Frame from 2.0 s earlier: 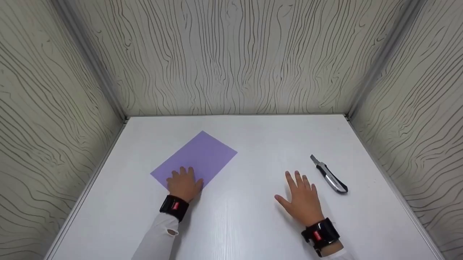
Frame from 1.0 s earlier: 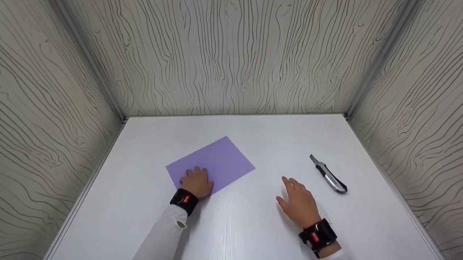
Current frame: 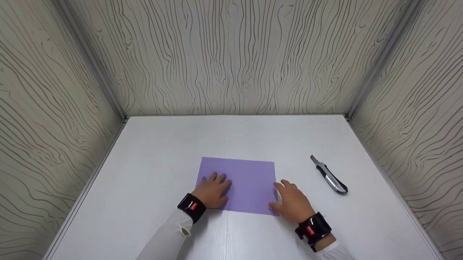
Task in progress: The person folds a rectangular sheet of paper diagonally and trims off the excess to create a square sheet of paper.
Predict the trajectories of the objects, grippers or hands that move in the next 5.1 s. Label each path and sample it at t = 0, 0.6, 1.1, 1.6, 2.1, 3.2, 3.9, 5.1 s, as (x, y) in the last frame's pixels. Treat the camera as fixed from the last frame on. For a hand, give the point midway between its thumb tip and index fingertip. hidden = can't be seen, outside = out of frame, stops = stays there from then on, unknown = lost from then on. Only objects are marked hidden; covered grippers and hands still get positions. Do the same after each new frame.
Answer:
purple sheet of paper: (237, 185) (242, 194) (241, 196) (242, 196) (241, 193) (236, 181) stops
left hand: (234, 195) (235, 200) (239, 201) (239, 205) (242, 202) (234, 197) stops
right hand: (277, 201) (263, 214) (261, 221) (261, 221) (260, 219) (262, 204) (266, 206) (278, 191)

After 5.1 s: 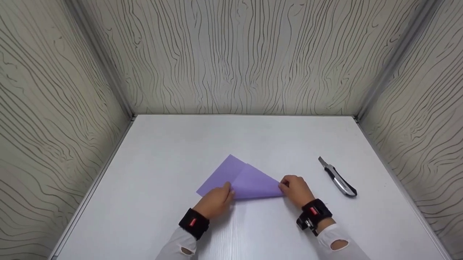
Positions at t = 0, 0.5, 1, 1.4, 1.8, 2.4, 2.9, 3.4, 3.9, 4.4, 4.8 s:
left hand: (239, 199) (253, 194) (252, 196) (249, 199) (249, 200) (250, 197) stops
right hand: (285, 193) (285, 192) (285, 192) (285, 192) (286, 193) (288, 194) (289, 194) (281, 181) (264, 195) (263, 199) (263, 199)

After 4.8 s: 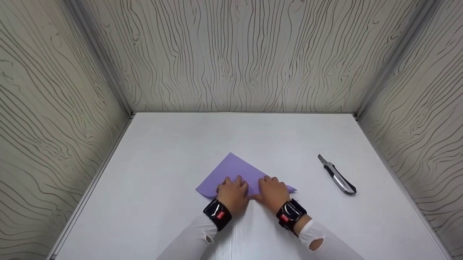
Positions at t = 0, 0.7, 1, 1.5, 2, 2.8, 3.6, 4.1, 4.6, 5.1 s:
left hand: (253, 195) (251, 195) (251, 195) (250, 194) (248, 198) (245, 198) (246, 215) (255, 214) stops
right hand: (262, 196) (266, 195) (267, 194) (271, 195) (270, 195) (269, 195) (270, 195) (270, 196) (272, 203) (275, 207)

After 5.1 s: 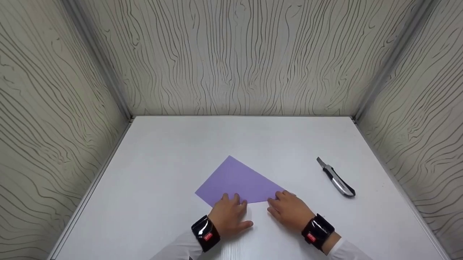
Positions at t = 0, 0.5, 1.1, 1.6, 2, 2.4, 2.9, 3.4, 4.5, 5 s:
purple sheet of paper: (237, 183) (238, 183) (237, 183) (237, 184) (237, 183) (237, 184) (237, 183) (240, 181) (254, 187) (257, 191)
left hand: (255, 218) (261, 216) (261, 216) (261, 216) (261, 216) (258, 214) (258, 215) (249, 200) (257, 199) (262, 202)
right hand: (274, 210) (274, 210) (282, 210) (284, 209) (287, 210) (287, 211) (287, 210) (285, 217) (268, 199) (269, 187)

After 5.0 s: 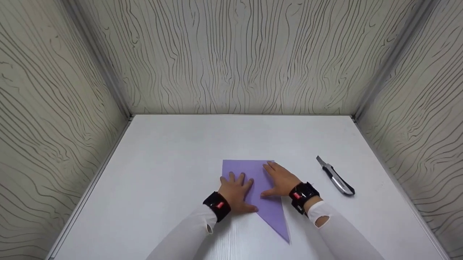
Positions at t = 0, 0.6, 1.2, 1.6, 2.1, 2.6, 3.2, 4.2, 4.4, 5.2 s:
purple sheet of paper: (257, 189) (257, 189) (258, 185) (257, 178) (260, 175) (262, 176) (264, 178) (270, 191) stops
left hand: (261, 200) (261, 200) (241, 177) (238, 175) stops
right hand: (268, 186) (269, 185) (270, 178) (274, 173) (281, 168) (280, 173) (282, 175) stops

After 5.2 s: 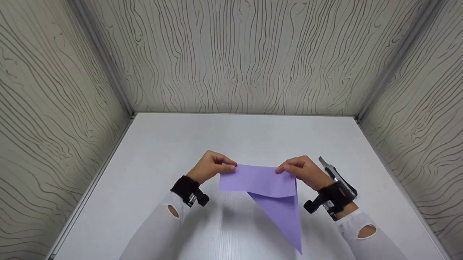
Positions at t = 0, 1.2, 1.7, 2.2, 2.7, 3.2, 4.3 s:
purple sheet of paper: (270, 194) (261, 170) (262, 172) (260, 170) stops
left hand: (241, 173) (246, 171) (255, 174) (256, 174) (258, 176) (256, 174) (248, 173)
right hand: (286, 175) (284, 175) (280, 175) (273, 172) (266, 177) (268, 175) (275, 174)

